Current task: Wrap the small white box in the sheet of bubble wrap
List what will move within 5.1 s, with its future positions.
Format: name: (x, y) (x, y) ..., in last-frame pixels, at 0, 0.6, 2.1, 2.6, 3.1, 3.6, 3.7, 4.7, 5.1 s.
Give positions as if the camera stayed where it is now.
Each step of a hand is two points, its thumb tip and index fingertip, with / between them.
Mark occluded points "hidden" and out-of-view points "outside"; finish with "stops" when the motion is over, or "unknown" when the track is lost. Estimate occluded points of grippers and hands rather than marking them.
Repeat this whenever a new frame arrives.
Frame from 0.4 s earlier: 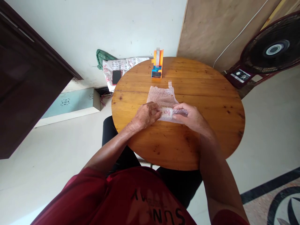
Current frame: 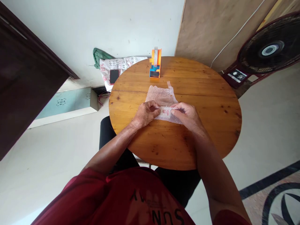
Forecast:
left hand: (161, 111)/(158, 111) (165, 113)/(159, 113) (165, 111)/(162, 108) (160, 110)/(156, 107) (155, 112)/(144, 109) (158, 116)/(151, 115) (157, 116)/(151, 115) (162, 113)/(159, 113) (161, 111)/(158, 111)
right hand: (172, 110)/(172, 112) (171, 112)/(174, 114) (170, 112)/(168, 110) (165, 113)/(163, 114) (164, 116)/(164, 115) stops

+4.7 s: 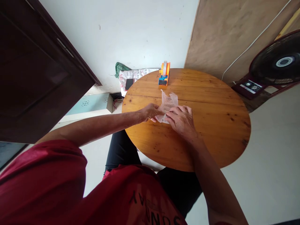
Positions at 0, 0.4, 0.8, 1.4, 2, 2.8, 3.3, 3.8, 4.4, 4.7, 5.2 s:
sheet of bubble wrap: (168, 108) (170, 107) (171, 107) (171, 107) (171, 106) (174, 107) (174, 110) (173, 108) (170, 106) (169, 105) (167, 105)
left hand: (165, 115)/(163, 114) (165, 113)/(162, 112) (166, 114)/(166, 114) (164, 117)/(168, 120) (168, 119)/(172, 119) (168, 119)/(172, 120) (169, 121)/(172, 120) (169, 120)/(171, 121) (168, 120)/(170, 120) (168, 119)/(170, 121) (163, 120)/(167, 122)
right hand: (166, 117)/(165, 117) (167, 117)/(166, 117) (167, 117)/(168, 107) (169, 119)/(170, 105) (172, 118)/(173, 106) (180, 118)/(185, 122) (179, 119)/(183, 122) (180, 116)/(183, 113) (173, 111)/(180, 101) (173, 112)/(176, 104) (175, 115)/(173, 106)

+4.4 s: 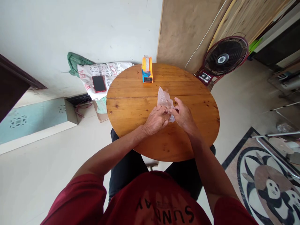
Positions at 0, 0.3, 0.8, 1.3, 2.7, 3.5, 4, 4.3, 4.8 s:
right hand: (171, 109)/(173, 98) (170, 109)/(169, 101) (175, 112)/(169, 104) (174, 120)/(168, 103) (169, 97)/(161, 90) (173, 91)/(170, 92) (165, 96)/(162, 95) (166, 94)/(165, 89) (165, 97)/(167, 96)

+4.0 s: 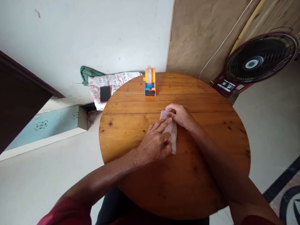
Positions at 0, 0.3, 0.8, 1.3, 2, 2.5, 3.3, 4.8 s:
sheet of bubble wrap: (170, 130) (169, 129) (170, 128) (168, 129) (168, 127) (169, 127) (168, 136) (166, 146)
left hand: (168, 144)/(167, 145) (169, 144)/(168, 146) (169, 144)/(167, 146) (169, 144)/(167, 146) (167, 143)/(167, 146) (167, 142)/(167, 143) (165, 140)/(162, 136) (162, 141)/(165, 138)
right hand: (168, 113)/(166, 111) (171, 111)/(169, 104) (169, 114)/(172, 112) (168, 113)/(172, 115) (168, 112)/(172, 114) (169, 115)/(174, 115) (171, 135)/(174, 131) (170, 157)/(169, 155)

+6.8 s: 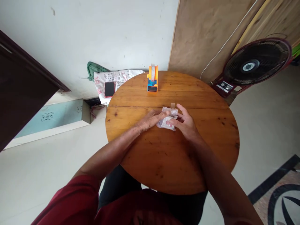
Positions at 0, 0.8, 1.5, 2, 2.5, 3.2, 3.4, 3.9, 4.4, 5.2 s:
left hand: (170, 112)/(170, 118) (170, 113)/(171, 110) (170, 114)/(172, 111) (171, 115)/(173, 113) (172, 117)/(174, 115) (173, 121)/(174, 118) (174, 123)/(173, 121) (174, 124)/(173, 122) (172, 118)/(170, 117) (170, 116)/(169, 117)
right hand: (170, 120)/(176, 103) (167, 123)/(173, 111) (168, 123)/(171, 114) (170, 123)/(177, 106) (172, 120)/(177, 107) (176, 119)/(178, 109) (178, 118)/(179, 112) (180, 118)/(177, 119) (174, 122)/(170, 123) (173, 123)/(169, 122)

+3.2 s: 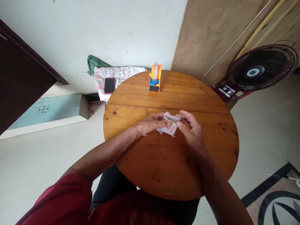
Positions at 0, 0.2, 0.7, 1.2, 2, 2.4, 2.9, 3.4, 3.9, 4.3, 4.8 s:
left hand: (174, 125)/(174, 121) (175, 127)/(174, 124) (175, 128)/(174, 125) (173, 121)/(171, 120) (171, 120)/(170, 120) (171, 116)/(169, 118) (170, 116)/(169, 117) (171, 117)/(171, 117) (167, 116)/(165, 121) (166, 132)/(169, 115) (166, 131)/(170, 116)
right hand: (177, 123)/(179, 112) (179, 122)/(180, 115) (181, 122)/(178, 123) (175, 126)/(170, 126) (173, 127)/(170, 125) (173, 128)/(168, 124) (178, 128)/(175, 122) (177, 128)/(183, 109) (168, 131)/(170, 116) (169, 133)/(172, 113) (170, 130)/(172, 114)

